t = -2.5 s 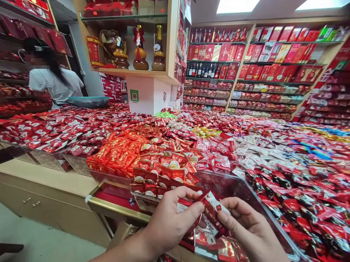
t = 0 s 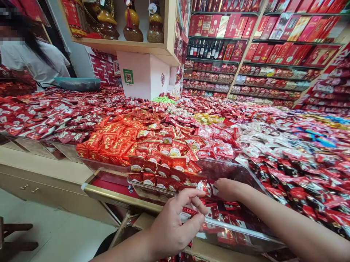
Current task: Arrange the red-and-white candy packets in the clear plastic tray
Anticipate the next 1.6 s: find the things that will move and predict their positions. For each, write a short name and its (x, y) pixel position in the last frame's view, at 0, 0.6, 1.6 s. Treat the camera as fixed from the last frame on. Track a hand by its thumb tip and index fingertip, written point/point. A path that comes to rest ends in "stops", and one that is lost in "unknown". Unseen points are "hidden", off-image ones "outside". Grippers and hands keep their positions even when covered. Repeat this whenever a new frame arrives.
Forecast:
left hand: (202, 215)/(205, 197) (201, 218)/(206, 198) (180, 195)/(180, 181)

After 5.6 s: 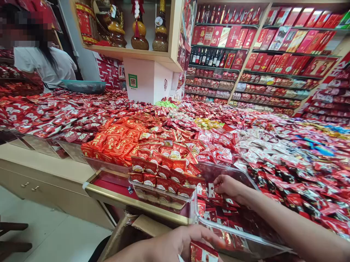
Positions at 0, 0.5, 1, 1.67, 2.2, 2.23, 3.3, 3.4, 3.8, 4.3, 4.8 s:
red-and-white candy packet: hidden hidden hidden (227, 188) (224, 180) (223, 184) hidden hidden hidden hidden hidden
red-and-white candy packet: hidden hidden (187, 191) (202, 242) (201, 217) (200, 217) (202, 207) (200, 204) (209, 197) (220, 175) (210, 192)
red-and-white candy packet: hidden hidden hidden hidden hidden hidden hidden hidden (195, 227) (195, 220) (193, 220)

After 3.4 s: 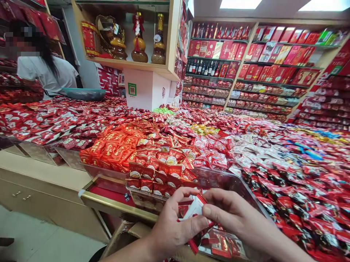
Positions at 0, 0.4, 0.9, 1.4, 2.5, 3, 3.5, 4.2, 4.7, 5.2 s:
red-and-white candy packet: (196, 210) (205, 203) (216, 181) (208, 199) hidden hidden hidden hidden hidden hidden
red-and-white candy packet: hidden (191, 234) (192, 227) (190, 227) (188, 223) (186, 225) (197, 216) (209, 193) (214, 189) hidden
left hand: (210, 221)/(201, 196) (205, 206)/(197, 202) (196, 197)/(191, 196) (197, 200)/(193, 198) (196, 204)/(194, 199) (194, 208)/(193, 200) (199, 202)/(194, 187) (203, 188)/(198, 174) (218, 241)/(224, 242) (221, 242)/(222, 242)
right hand: (205, 195)/(207, 206) (212, 195)/(210, 204) (221, 185)/(216, 178) (218, 216)/(210, 210) (228, 252)/(231, 240) (227, 232)/(223, 229) (205, 202)/(209, 206) (218, 196)/(219, 200) (218, 178)/(210, 183) (197, 181)/(193, 182)

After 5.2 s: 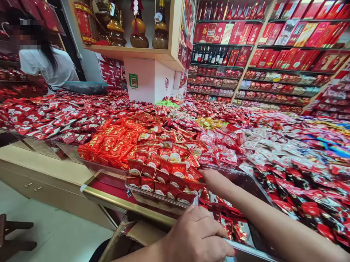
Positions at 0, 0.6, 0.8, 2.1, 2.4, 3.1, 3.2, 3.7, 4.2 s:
left hand: (230, 254)/(231, 254) (224, 254)/(230, 255) (223, 254)/(230, 255) (224, 254)/(234, 255) (223, 254)/(233, 255) (222, 252)/(231, 255) (222, 252)/(231, 255) stops
right hand: (200, 179)/(196, 178) (203, 201)/(197, 187) (203, 200)/(198, 187) (232, 211)/(222, 196) unknown

